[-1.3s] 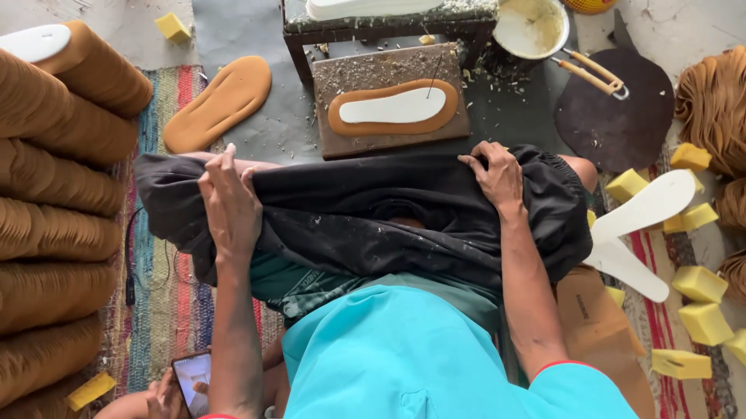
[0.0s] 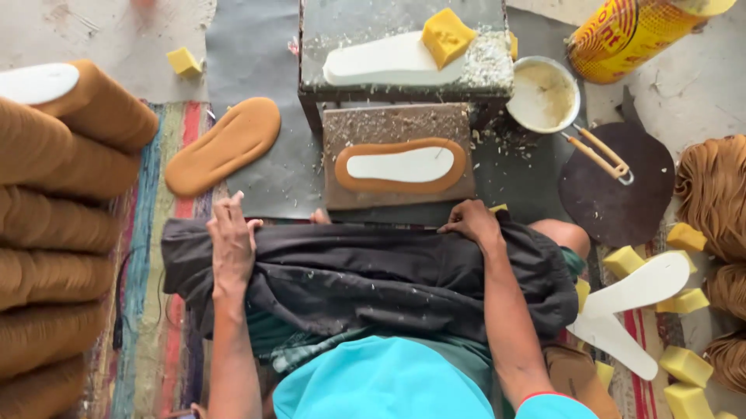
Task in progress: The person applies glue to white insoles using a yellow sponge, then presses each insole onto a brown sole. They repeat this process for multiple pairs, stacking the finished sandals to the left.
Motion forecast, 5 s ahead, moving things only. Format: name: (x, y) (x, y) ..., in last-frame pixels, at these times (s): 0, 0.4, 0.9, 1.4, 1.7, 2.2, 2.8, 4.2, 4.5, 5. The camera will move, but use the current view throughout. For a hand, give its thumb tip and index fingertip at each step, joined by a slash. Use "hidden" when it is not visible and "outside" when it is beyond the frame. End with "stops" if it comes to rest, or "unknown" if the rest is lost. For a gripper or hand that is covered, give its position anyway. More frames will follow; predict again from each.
black cloth: (371, 277) (373, 260) (374, 249) stops
brown sole: (224, 147) (224, 147) (224, 147) (224, 147) (224, 147) (215, 128) (338, 197) (402, 128) stops
yellow glue sponge: (448, 37) (448, 37) (448, 37) (448, 37) (448, 37) (448, 37) (448, 37) (448, 37) (465, 25) (521, 94)
left hand: (257, 221)/(238, 194) (276, 200)/(271, 177) (298, 202)/(294, 170) (237, 160)/(231, 153) (164, 160)/(146, 164) (176, 147)/(156, 148) (285, 180)/(282, 164) (327, 120)/(319, 106) (338, 79)/(339, 63) (312, 76)/(332, 62)
right hand: (445, 220)/(459, 216) (447, 213)/(454, 201) (448, 205)/(449, 192) (491, 186)/(496, 180) (487, 187)/(494, 182) (470, 178)/(478, 173) (403, 220)/(406, 204) (482, 93)/(502, 87) (465, 44)/(475, 14) (532, 99)/(528, 82)

